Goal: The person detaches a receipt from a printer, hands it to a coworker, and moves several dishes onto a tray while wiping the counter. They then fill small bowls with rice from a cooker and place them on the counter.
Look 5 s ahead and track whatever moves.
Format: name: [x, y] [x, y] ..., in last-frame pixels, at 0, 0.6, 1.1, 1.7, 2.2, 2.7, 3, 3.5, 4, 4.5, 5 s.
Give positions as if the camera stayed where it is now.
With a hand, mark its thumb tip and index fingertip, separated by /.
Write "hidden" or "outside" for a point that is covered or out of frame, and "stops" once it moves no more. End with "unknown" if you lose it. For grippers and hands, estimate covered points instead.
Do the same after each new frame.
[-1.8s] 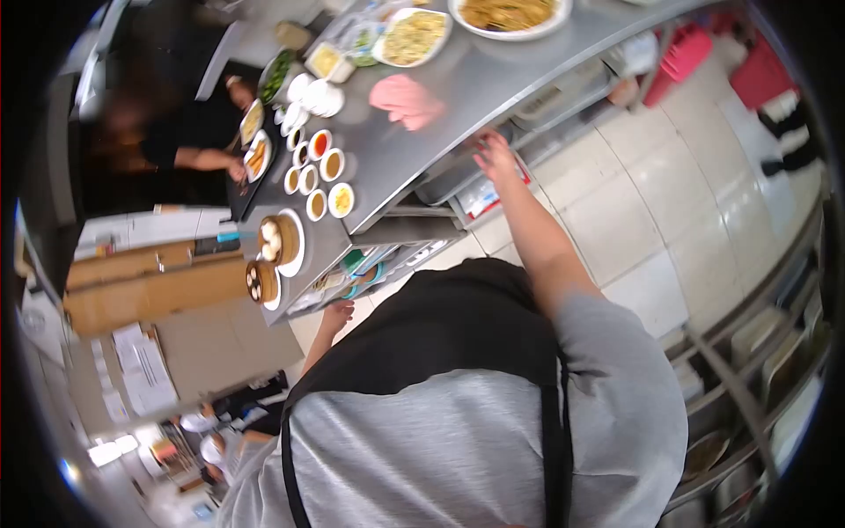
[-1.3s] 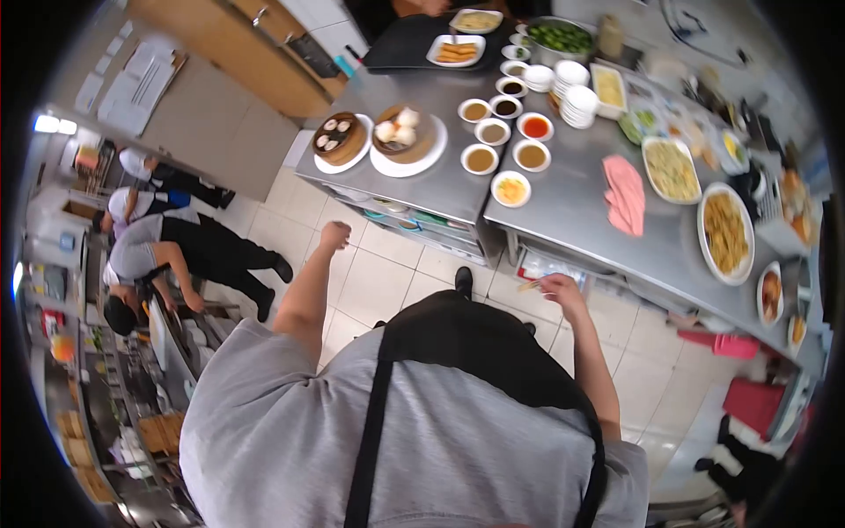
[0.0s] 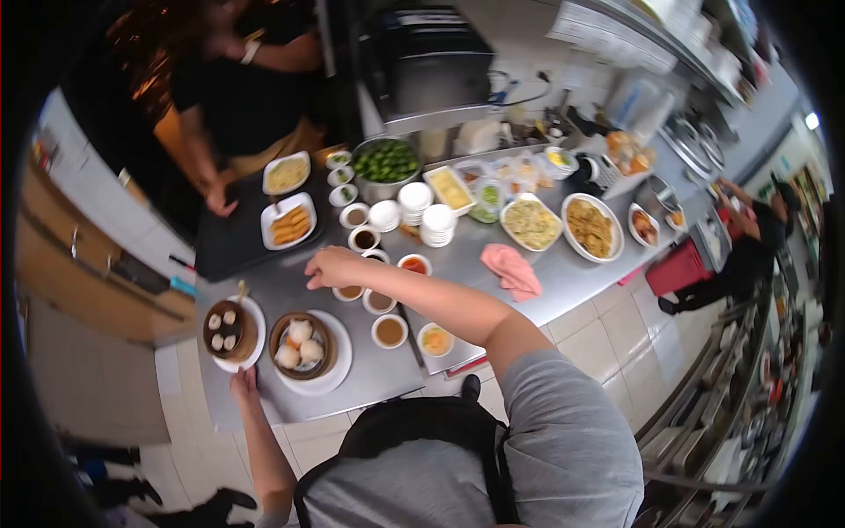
pink cleaning cloth: [510, 271] [510, 271] [498, 297] [485, 259] [582, 273] [586, 282] [586, 282] [555, 274] [551, 236] [579, 278] [580, 251]
large white bowl of noodles: [591, 227] [591, 227] [591, 227] [591, 227] [591, 227] [593, 231] [591, 252] [514, 301] [519, 307] [497, 242] [461, 276]
plate with bamboo steamer of small dark dumplings: [231, 331] [258, 193] stops
left hand: [239, 363]/[239, 359] [304, 384]/[302, 383] [312, 391]/[310, 388] [315, 391]/[309, 388] [310, 388]/[309, 387] [305, 366]/[291, 365] [538, 267]/[528, 264] [480, 295]/[481, 289] [490, 292]/[493, 290] [478, 264]/[474, 251] [425, 290]/[429, 275]
right hand: [313, 284]/[312, 269] [546, 231]/[541, 226] [521, 313]/[515, 299] [498, 283]/[488, 269] [585, 279]/[587, 264] [608, 254]/[604, 247] [626, 273]/[618, 260] [548, 281]/[547, 269] [546, 234]/[532, 237] [574, 275]/[579, 256] [574, 232]/[571, 229]

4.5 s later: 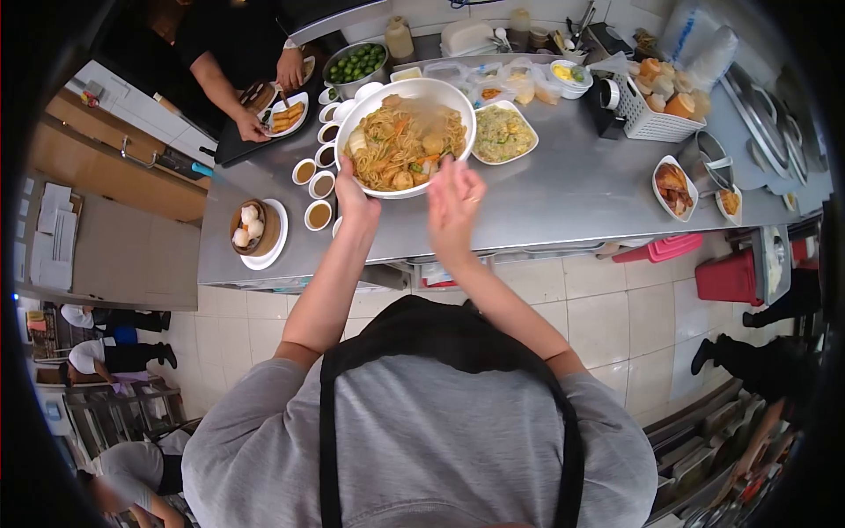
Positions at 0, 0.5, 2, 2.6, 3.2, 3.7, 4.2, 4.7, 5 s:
pink cleaning cloth: [453, 189] [537, 175] hidden [557, 187] stops
large white bowl of noodles: [405, 139] [360, 168] [432, 159] [435, 212] [428, 210] stops
small gold serving utensil: hidden hidden hidden hidden hidden hidden [437, 252] [517, 229] [511, 210]
left hand: [344, 154]/[358, 143] [298, 174]/[317, 162] [377, 149]/[395, 144] [385, 204]/[405, 198] [379, 218]/[404, 210] [390, 230]/[396, 232] [387, 241]/[393, 237] [394, 242]/[403, 237] [393, 243]/[399, 228]
right hand: [443, 182]/[450, 157] [524, 146]/[524, 143] [437, 110]/[424, 103] [523, 223]/[515, 211] [551, 312]/[551, 309] [447, 263]/[454, 253] [443, 253]/[442, 252] [527, 229]/[532, 233] [483, 171]/[488, 172]

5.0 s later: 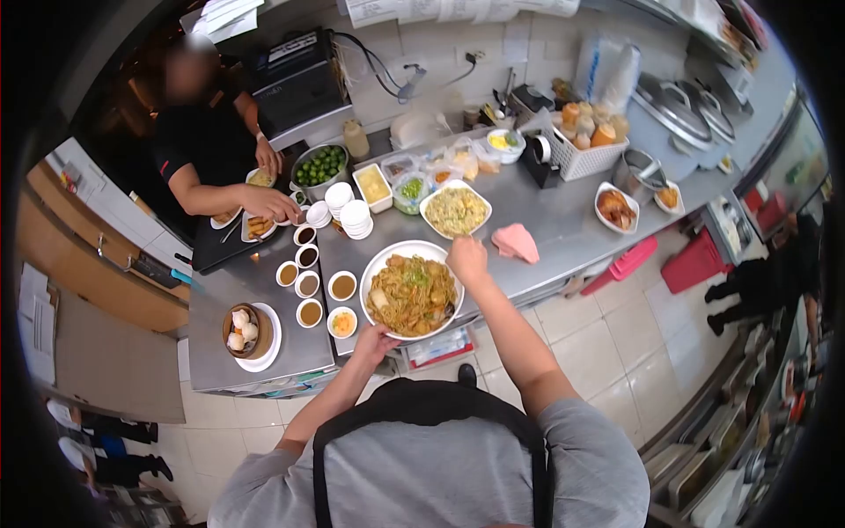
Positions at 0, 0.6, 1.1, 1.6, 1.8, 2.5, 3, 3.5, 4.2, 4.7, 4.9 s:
pink cleaning cloth: [515, 243] [492, 287] [493, 268] [522, 242] stops
large white bowl of noodles: [412, 289] [419, 290] [369, 267] [183, 325] [180, 349] [221, 353] [217, 349] [217, 344] [204, 338] stops
white dish of fried rice: [456, 210] [456, 210] [456, 210] [459, 212] [468, 212] [271, 247] [261, 293] [257, 342] [245, 345] stops
white dish of roast chicken: [615, 209] [615, 209] [615, 209] [615, 209] [615, 209] [615, 209] [615, 209] [615, 209] [615, 209] [604, 210] [547, 216]
small gold serving utensil: [484, 271] [467, 247] [411, 207] [174, 271] [164, 302] [201, 315] [195, 312] [195, 305] hidden hidden hidden
left hand: [387, 325]/[389, 312] [391, 324]/[393, 306] [340, 314]/[345, 296] [184, 367]/[183, 360] [179, 380]/[181, 378] [206, 381]/[211, 379] [205, 373]/[208, 369] [210, 365]/[214, 362] [200, 339]/[191, 350] [386, 227]/[387, 217] [453, 231]/[455, 224]
right hand: [453, 245]/[458, 245] [480, 276]/[472, 265] [489, 252]/[478, 251] [481, 213]/[479, 209] [493, 218]/[491, 212] [282, 231]/[282, 222] [266, 270]/[264, 262] [258, 318]/[257, 310] [601, 220]/[601, 220] [621, 221]/[622, 218] [581, 217]/[576, 208]

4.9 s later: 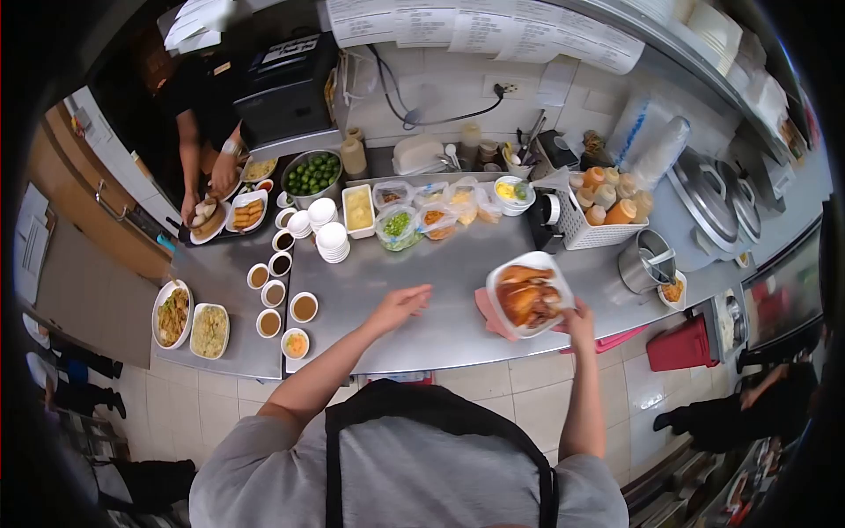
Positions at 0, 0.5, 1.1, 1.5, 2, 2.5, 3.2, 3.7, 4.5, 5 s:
white dish of roast chicken: [529, 294] [302, 295] [221, 267] [230, 258] [211, 270] [192, 233] stops
white dish with golden fried block: [672, 290] [672, 290] [672, 290] [672, 290] [672, 290] [672, 290] [672, 290] [672, 290] [680, 307] [537, 304]
left hand: [418, 293]/[424, 284] [268, 307]/[278, 296] [209, 288]/[214, 282] [216, 279]/[220, 272] [214, 275]/[212, 272] [225, 238]/[223, 233] [207, 220]/[209, 212] [195, 267]/[190, 264] [204, 289]/[198, 287] [333, 309]/[332, 304]
right hand: [564, 307]/[564, 294] [344, 280]/[341, 266] [462, 93]/[469, 68] [478, 141]/[477, 116] [587, 271]/[583, 260] [621, 307]/[619, 303] [603, 342]/[599, 340] [646, 346]/[643, 341] [677, 320]/[680, 320] [560, 323]/[563, 303]

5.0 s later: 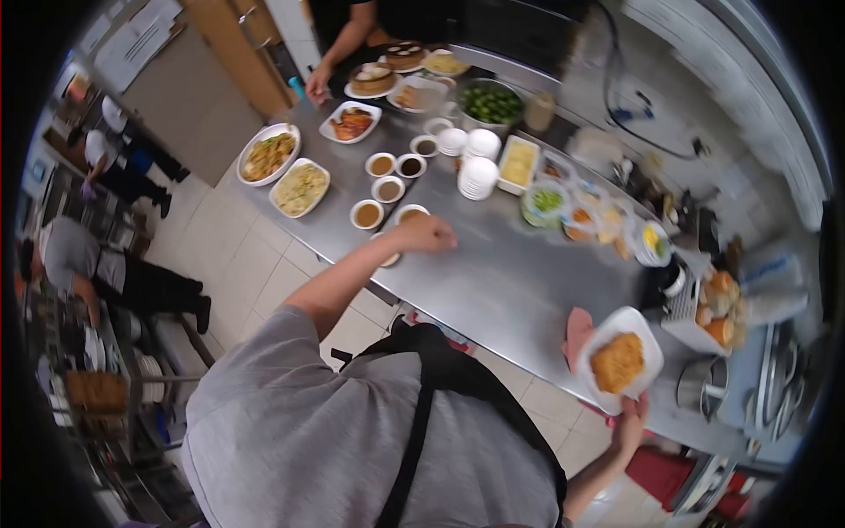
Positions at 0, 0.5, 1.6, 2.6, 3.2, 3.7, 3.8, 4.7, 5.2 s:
white dish with golden fried block: [619, 360] [330, 152] [314, 104] stops
left hand: [451, 244]/[451, 238] [293, 156]/[305, 150] [308, 113]/[304, 111] [227, 140]/[231, 135] [216, 194]/[220, 192] [220, 189]/[226, 188] [232, 177]/[238, 176] [355, 74]/[360, 66] [236, 121]/[233, 106]
right hand: [627, 392]/[638, 376] [360, 159]/[360, 153] [341, 119]/[335, 122] [334, 144]/[330, 152] [354, 88]/[360, 66] [321, 111]/[319, 99] [307, 144]/[306, 139] [499, 284]/[505, 275] [505, 290]/[511, 281]

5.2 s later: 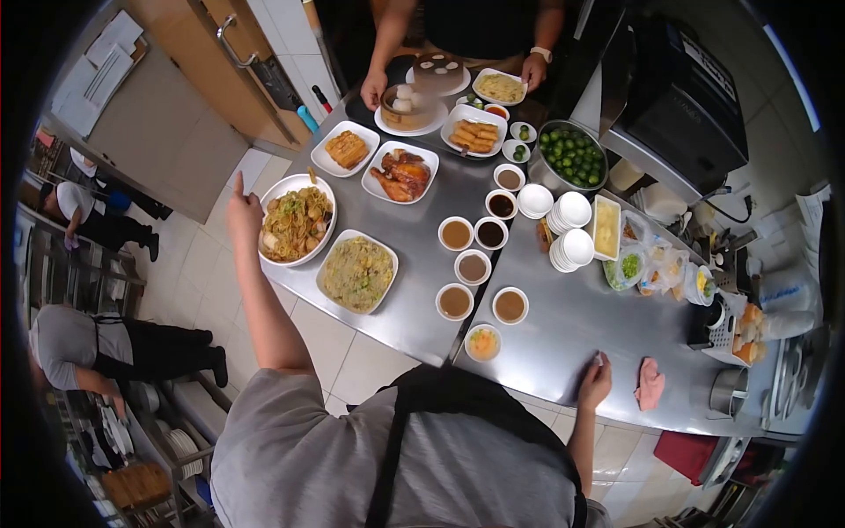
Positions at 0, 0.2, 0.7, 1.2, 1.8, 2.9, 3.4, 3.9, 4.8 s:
pink cleaning cloth: [648, 383] [648, 373] [693, 414] [629, 372] [693, 439] [652, 419] [709, 390] stops
left hand: [250, 194]/[238, 170] [222, 213]/[207, 189] [276, 267]/[265, 227] [621, 345]/[638, 317] [606, 366]/[620, 339] [824, 281]/[824, 267] unknown
right hand: [600, 363]/[605, 354] [647, 382]/[656, 372] [693, 409]/[701, 410] [584, 364]/[592, 346] [695, 427]/[694, 422] [623, 394]/[625, 381] [686, 379]/[699, 367] stops

